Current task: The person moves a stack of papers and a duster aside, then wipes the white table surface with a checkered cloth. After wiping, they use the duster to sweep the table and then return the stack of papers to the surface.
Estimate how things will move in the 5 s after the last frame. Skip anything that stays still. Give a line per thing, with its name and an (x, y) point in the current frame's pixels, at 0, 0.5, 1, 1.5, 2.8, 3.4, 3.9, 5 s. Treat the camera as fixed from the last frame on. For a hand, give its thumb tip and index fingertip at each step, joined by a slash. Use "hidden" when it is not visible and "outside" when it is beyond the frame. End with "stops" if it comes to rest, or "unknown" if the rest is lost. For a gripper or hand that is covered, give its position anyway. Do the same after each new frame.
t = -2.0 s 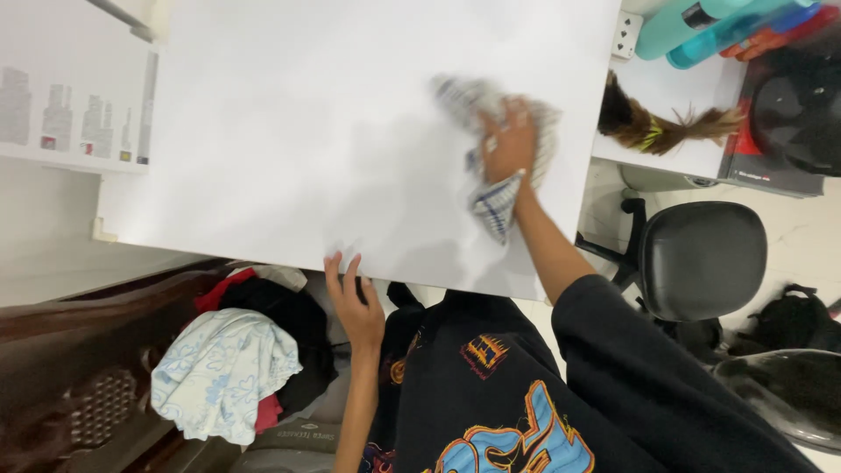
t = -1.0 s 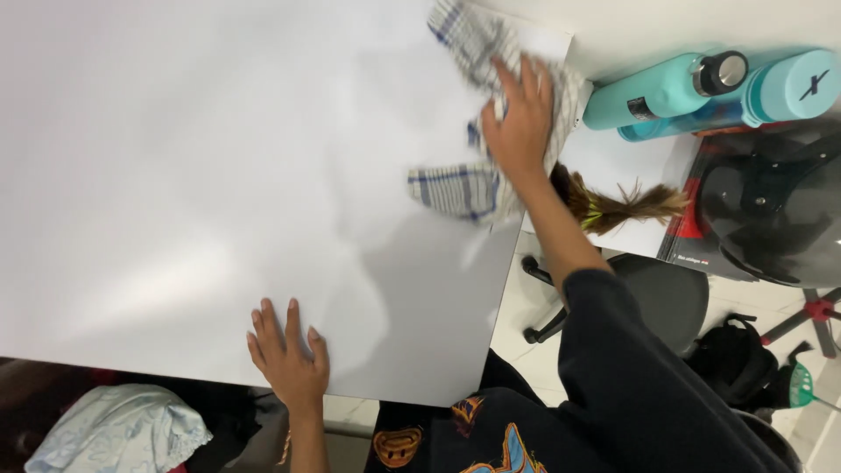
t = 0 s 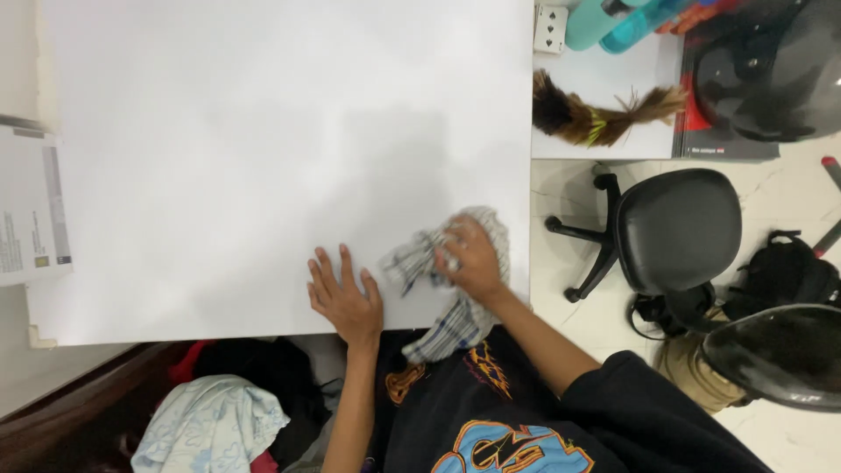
white and blue checkered cloth: (444, 273) (481, 287) (517, 239) (442, 203) (113, 168) (145, 27) hidden (151, 308)
left hand: (364, 272)/(344, 249) (364, 287)/(366, 260) (364, 290)/(364, 263) (242, 307)/(197, 312) (168, 323)/(117, 324) (183, 281)/(140, 270) (181, 280)/(141, 269) (128, 334)/(89, 343)
right hand: (444, 240)/(450, 235) (489, 264)/(483, 243) (516, 219)/(521, 199) (422, 174)/(420, 145) (74, 161)/(45, 142) (108, 25)/outside unknown

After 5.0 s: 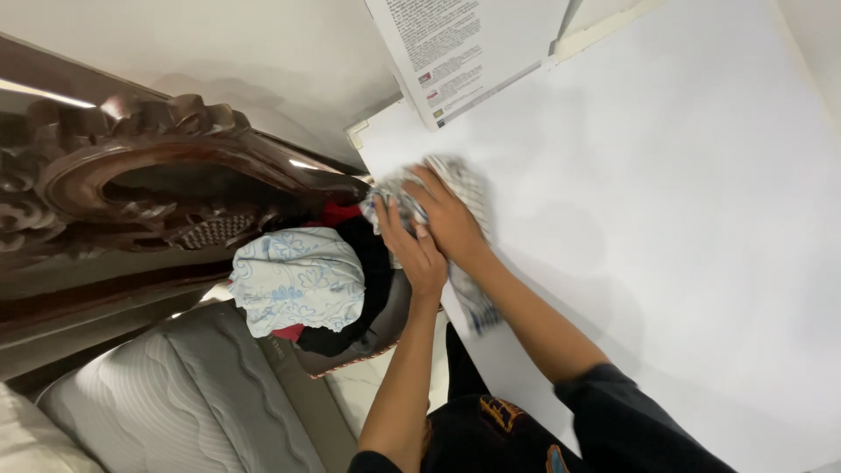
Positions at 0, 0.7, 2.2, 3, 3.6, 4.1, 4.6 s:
white and blue checkered cloth: (436, 217) (669, 94) (466, 260) (628, 334) (611, 425) (615, 425) (790, 386)
left hand: (422, 225)/(394, 198) (450, 224)/(446, 196) (409, 222)/(378, 204) (409, 231)/(394, 204) (397, 231)/(415, 200) (507, 288)/(490, 252) (532, 307)/(522, 269)
right hand: (421, 216)/(408, 183) (656, 79)/(674, 47) (458, 241)/(465, 206) (628, 323)/(656, 306) (610, 420)/(640, 403) (635, 420)/(673, 405) (803, 382)/outside

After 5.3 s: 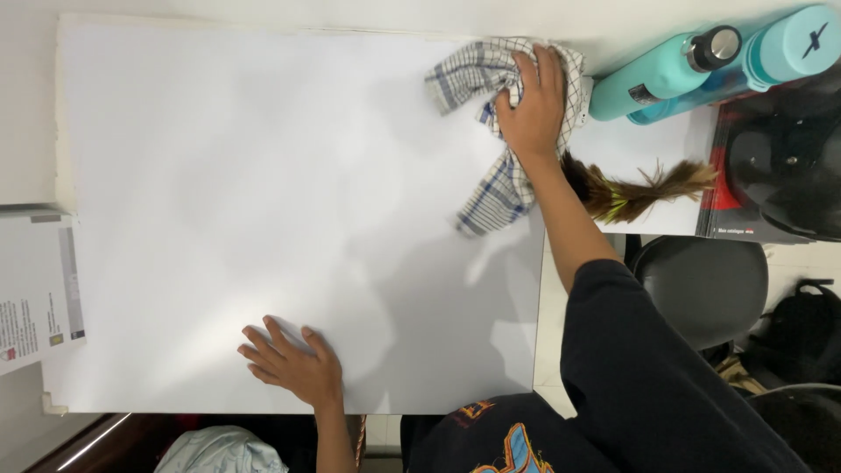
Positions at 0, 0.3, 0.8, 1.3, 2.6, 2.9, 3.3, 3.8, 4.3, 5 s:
white and blue checkered cloth: (513, 118) (435, 292) (404, 326) (396, 350) (503, 299) (513, 288) (515, 273) (523, 148) (529, 118) (507, 321)
left hand: (302, 328)/(262, 319) (296, 333)/(262, 321) (286, 338)/(287, 333) (308, 344)/(292, 319) (306, 342)/(295, 318) (303, 346)/(293, 322) (426, 332)/(396, 310) (432, 328)/(404, 305) stops
right hand: (492, 106)/(497, 68) (418, 274)/(404, 241) (394, 315)/(393, 285) (403, 320)/(395, 300) (508, 294)/(531, 269) (512, 281)/(536, 252) (520, 250)/(527, 232) (544, 109)/(549, 110) (550, 81)/(560, 72) (532, 287)/(541, 267)

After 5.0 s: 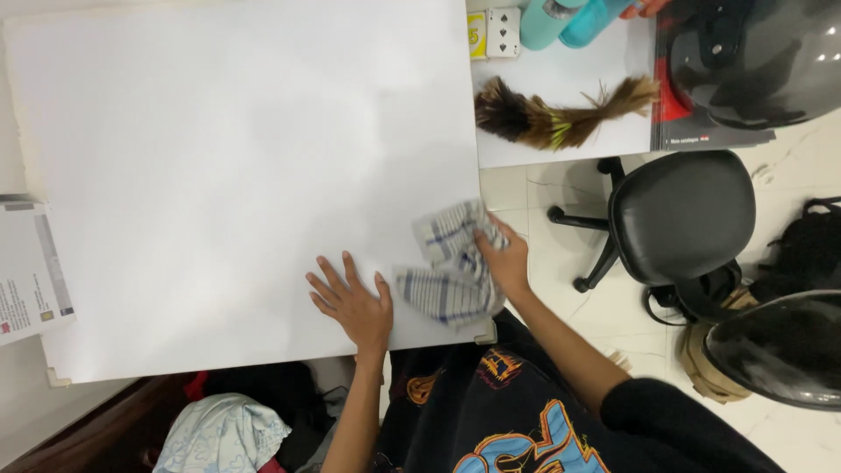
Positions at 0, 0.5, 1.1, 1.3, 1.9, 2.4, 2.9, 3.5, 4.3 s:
white and blue checkered cloth: (457, 263) (481, 299) (486, 304) (462, 318) (433, 281) (430, 235) (409, 112) (473, 42) (400, 133)
left hand: (377, 277)/(344, 255) (376, 285)/(352, 260) (371, 280)/(364, 254) (376, 280)/(367, 255) (378, 288)/(370, 261) (373, 283)/(356, 261) (362, 281)/(347, 261) (360, 280)/(346, 259) (352, 289)/(334, 267)
right hand: (475, 224)/(485, 204) (489, 283)/(497, 268) (477, 307)/(463, 295) (454, 319)/(434, 304) (424, 281)/(408, 261) (418, 232)/(396, 206) (411, 77)/(405, 43) (450, 33)/outside (389, 137)/(403, 108)

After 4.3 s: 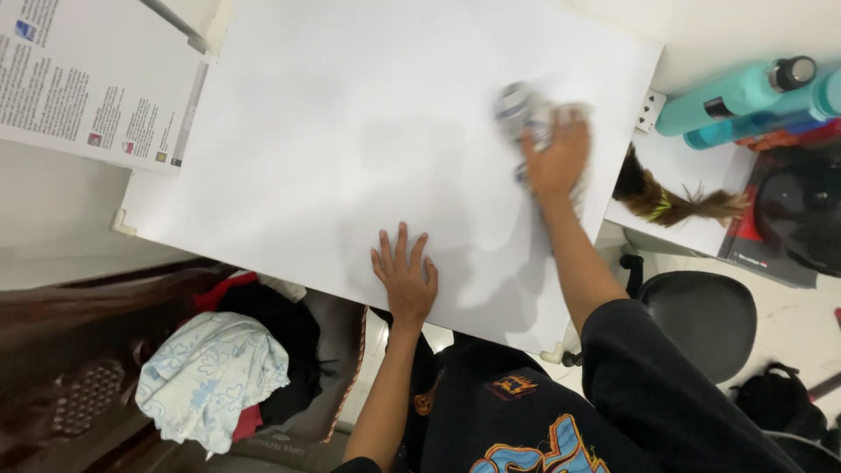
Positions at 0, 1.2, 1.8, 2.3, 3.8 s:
white and blue checkered cloth: (541, 142) (518, 303) (533, 344) (550, 332) (594, 153)
left hand: (428, 261)/(423, 234) (350, 248)/(334, 225) (345, 236)/(324, 215) (331, 230)/(308, 214) (344, 234)/(323, 209)
right hand: (530, 141)/(557, 121) (503, 290)/(497, 262) (516, 342)/(502, 324) (537, 328)/(532, 304) (579, 120)/(590, 101)

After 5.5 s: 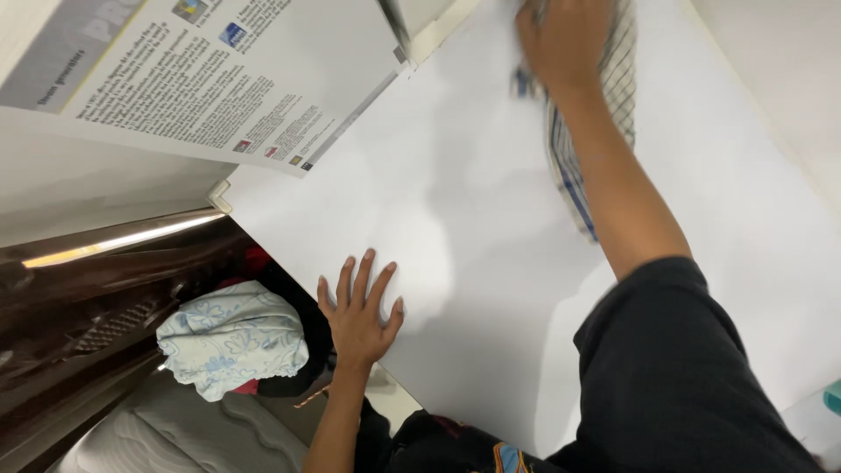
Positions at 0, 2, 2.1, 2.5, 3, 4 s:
white and blue checkered cloth: hidden (587, 75) (538, 113) (362, 248) (271, 258) (464, 365)
left hand: (397, 299)/(392, 266) (377, 296)/(314, 279) (377, 293)/(313, 278) (366, 295)/(292, 283) (319, 303)/(281, 283) (284, 267)/(267, 240)

